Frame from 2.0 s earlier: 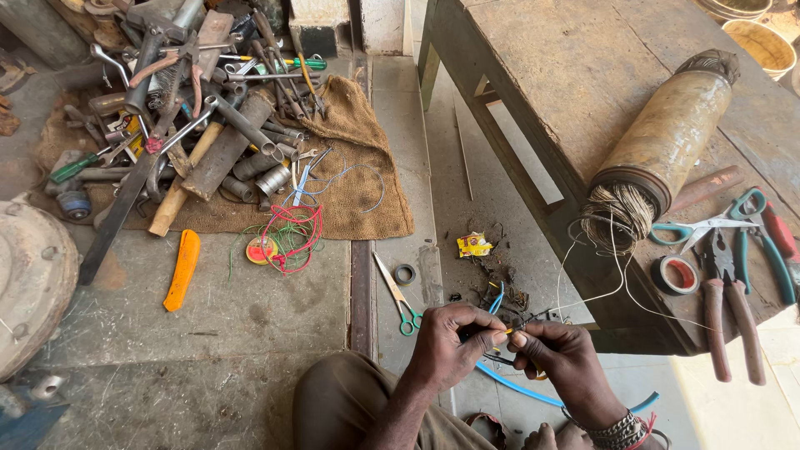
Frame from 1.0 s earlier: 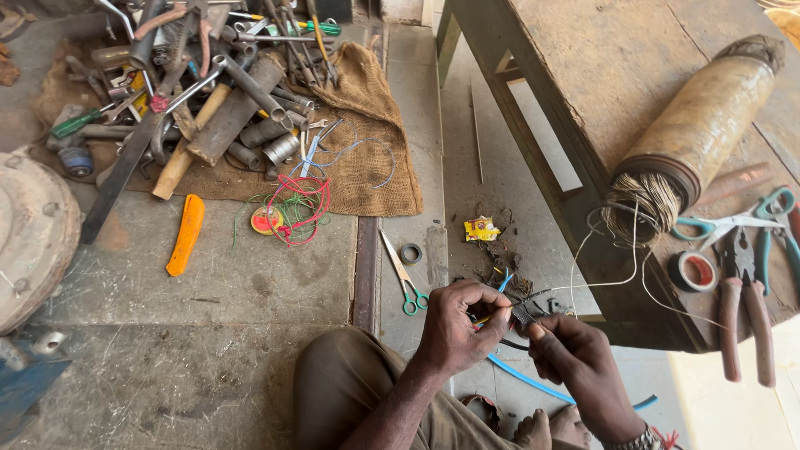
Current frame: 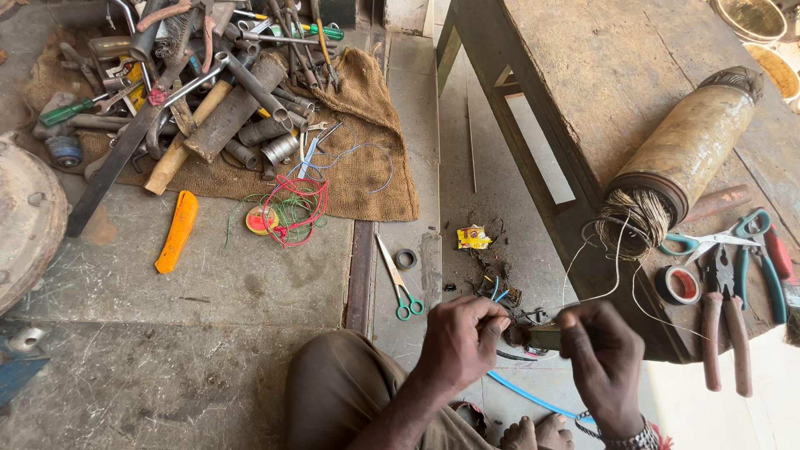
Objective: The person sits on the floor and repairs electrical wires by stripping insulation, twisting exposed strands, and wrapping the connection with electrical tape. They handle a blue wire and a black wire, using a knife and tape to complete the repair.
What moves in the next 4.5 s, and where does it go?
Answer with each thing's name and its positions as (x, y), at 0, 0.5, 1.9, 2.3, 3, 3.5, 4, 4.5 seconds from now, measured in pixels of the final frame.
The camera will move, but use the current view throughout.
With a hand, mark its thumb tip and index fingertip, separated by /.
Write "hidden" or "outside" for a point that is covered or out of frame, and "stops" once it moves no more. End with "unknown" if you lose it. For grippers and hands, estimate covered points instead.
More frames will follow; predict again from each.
yellow-handled wire stripper: (545, 334) (518, 329) (522, 330) (513, 320) (502, 339) (513, 325) (512, 332) (523, 330)
blue cable with yellow, black and red wire ends: (508, 382) (496, 375) (493, 373) (502, 378) (489, 363) (505, 376) stops
left hand: (508, 320)/(503, 320) (491, 311)/(493, 303) (481, 302)/(481, 300) (496, 334)/(494, 322) (477, 307)/(480, 302) (494, 335)/(490, 327) (491, 329)/(496, 322) (487, 315)/(482, 315)
right hand: (562, 314)/(557, 308) (523, 335)/(514, 344) (536, 341)/(529, 351) (514, 301)/(506, 315) (513, 335)/(504, 350) (516, 312)/(511, 324) (506, 341)/(494, 318) (539, 343)/(527, 319)

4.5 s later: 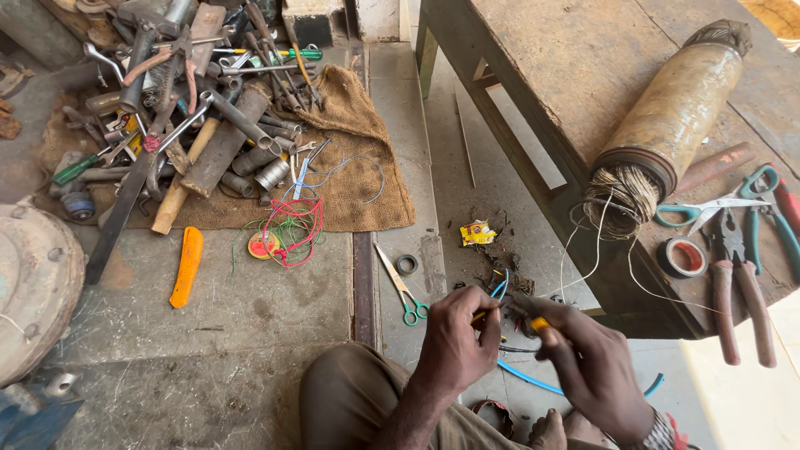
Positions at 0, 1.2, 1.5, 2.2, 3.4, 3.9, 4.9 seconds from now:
yellow-handled wire stripper: (531, 323) (537, 323) (521, 302) (531, 337) (527, 327) (526, 301) (552, 329)
left hand: (495, 311)/(490, 312) (494, 304)/(492, 306) (517, 323)/(511, 313) (491, 300)/(488, 299) (493, 301)/(491, 304) (510, 322)/(506, 320) (509, 306)/(505, 306)
right hand: (548, 334)/(535, 311) (559, 332)/(539, 328) (530, 300)/(518, 310) (546, 342)/(540, 356) (545, 344)/(543, 359) (525, 297)/(520, 296) (581, 331)/(563, 340)

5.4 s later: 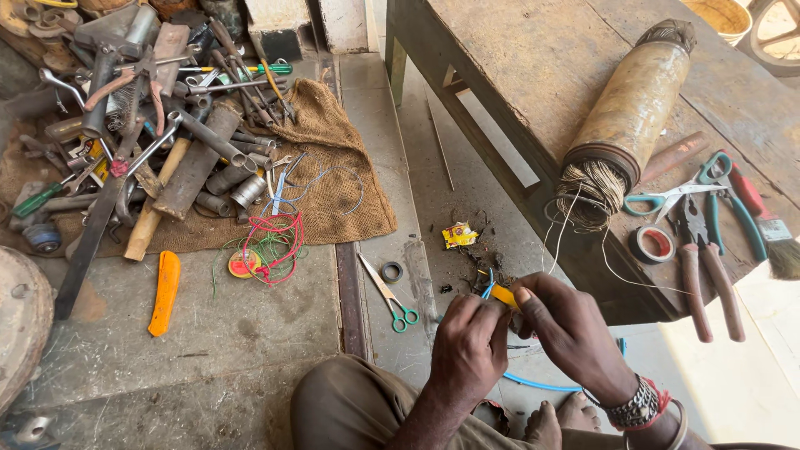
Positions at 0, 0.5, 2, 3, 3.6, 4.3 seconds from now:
yellow-handled wire stripper: (505, 299) (512, 340) (535, 327) (537, 437) (549, 310) (529, 323)
blue cable with yellow, black and red wire ends: (520, 380) (498, 371) (504, 372) (498, 367) (501, 375) (496, 386)
left hand: (504, 317)/(500, 313) (491, 308)/(492, 305) (498, 312)/(498, 312) (489, 293)/(494, 308) (513, 322)/(511, 316) (495, 305)/(493, 300)
right hand: (522, 294)/(515, 300) (512, 324)/(506, 335) (508, 321)/(512, 316) (511, 443)/(520, 437) (591, 275)/(574, 278) (523, 306)/(510, 306)

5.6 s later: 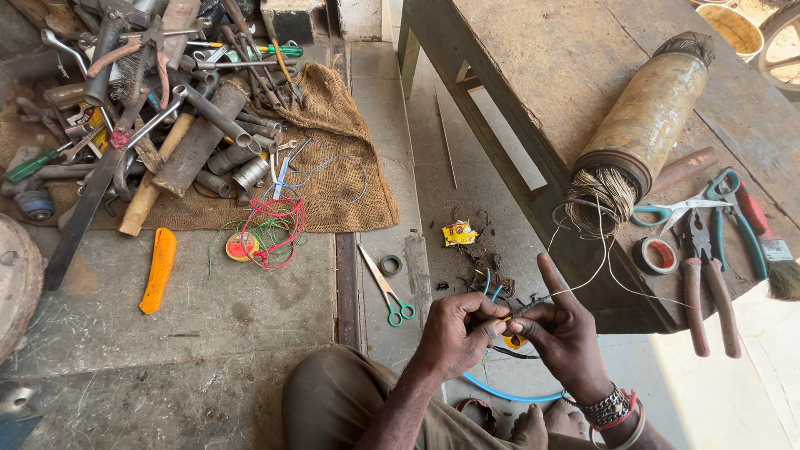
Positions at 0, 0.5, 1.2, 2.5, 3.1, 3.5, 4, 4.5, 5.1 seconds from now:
yellow-handled wire stripper: (518, 333) (514, 323) (519, 304) (516, 302) (520, 326) (508, 330) (514, 311) (526, 306) (517, 320)
left hand: (500, 325)/(503, 316) (495, 308)/(492, 308) (505, 325)/(504, 314) (498, 321)/(496, 322) (495, 321)/(495, 315) (476, 307)/(479, 302) (491, 321)/(487, 318) (512, 329)/(503, 323) (493, 329)/(500, 325)
right hand: (516, 324)/(547, 260) (523, 334)/(521, 341) (516, 302)/(514, 311) (524, 307)/(519, 313) (518, 336)/(516, 307) (519, 343)/(521, 343) (520, 307)/(512, 310) (542, 317)/(540, 293) (532, 341)/(535, 325)

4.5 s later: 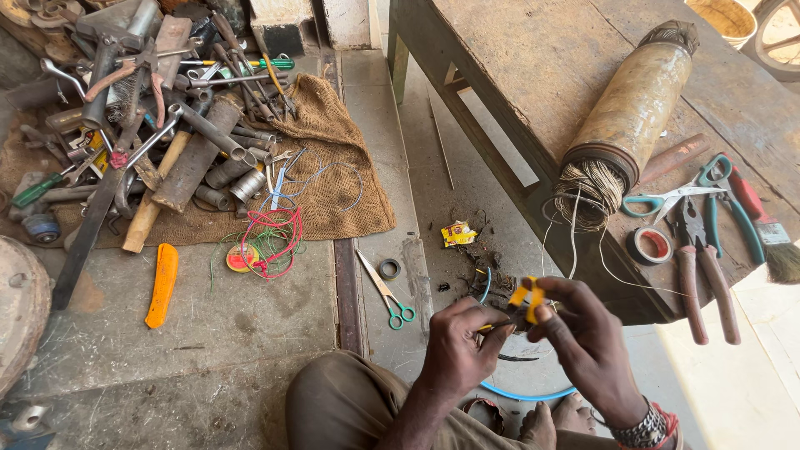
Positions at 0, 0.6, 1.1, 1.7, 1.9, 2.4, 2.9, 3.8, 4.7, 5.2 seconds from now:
yellow-handled wire stripper: (525, 302) (518, 318) (515, 328) (515, 331) (518, 343) (527, 317) (503, 305) (523, 339) (518, 322) (511, 327)
left hand: (513, 326)/(504, 321) (493, 327)/(500, 323) (488, 315)/(491, 308) (481, 306)/(482, 300) (479, 299)/(479, 294) (497, 325)/(497, 316) (502, 322)/(498, 317) (475, 296)/(472, 294) (487, 307)/(495, 302) (475, 302)/(478, 296)
right hand: (542, 313)/(539, 289) (534, 338)/(536, 322) (507, 347)/(511, 328) (515, 340)/(512, 346) (529, 356)/(532, 372) (522, 307)/(511, 313) (545, 304)/(525, 297) (535, 340)/(537, 357) (527, 326)/(520, 299) (518, 336)/(521, 346)

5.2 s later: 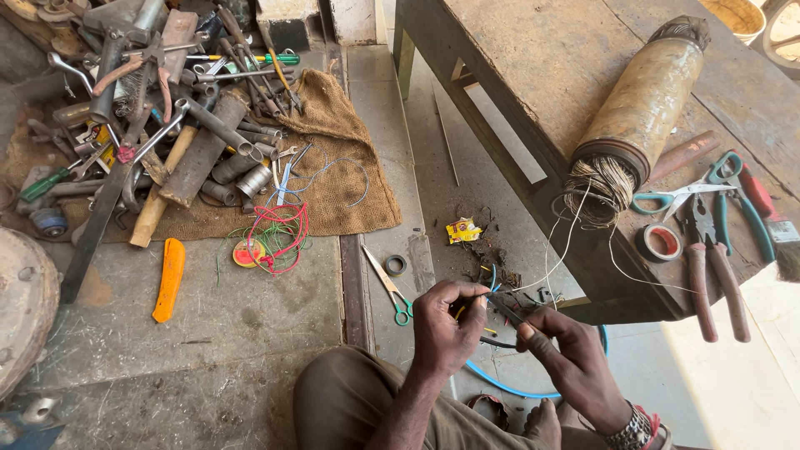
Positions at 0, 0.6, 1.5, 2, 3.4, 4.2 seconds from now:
yellow-handled wire stripper: (516, 324) (524, 300) (516, 327) (532, 316) (535, 323) (511, 305)
blue cable with yellow, black and red wire ends: (498, 385) (512, 391) (501, 386) (516, 392) (510, 389) (499, 381)
left hand: (481, 298)/(484, 292) (505, 324)/(496, 319) (490, 303)/(494, 297) (506, 322)/(501, 315) (498, 306)/(496, 305) (496, 306)/(501, 306)
right hand: (524, 333)/(526, 343) (515, 299)/(514, 306) (532, 332)/(530, 345) (532, 300)/(524, 300) (547, 319)/(539, 322) (536, 315)/(535, 298)

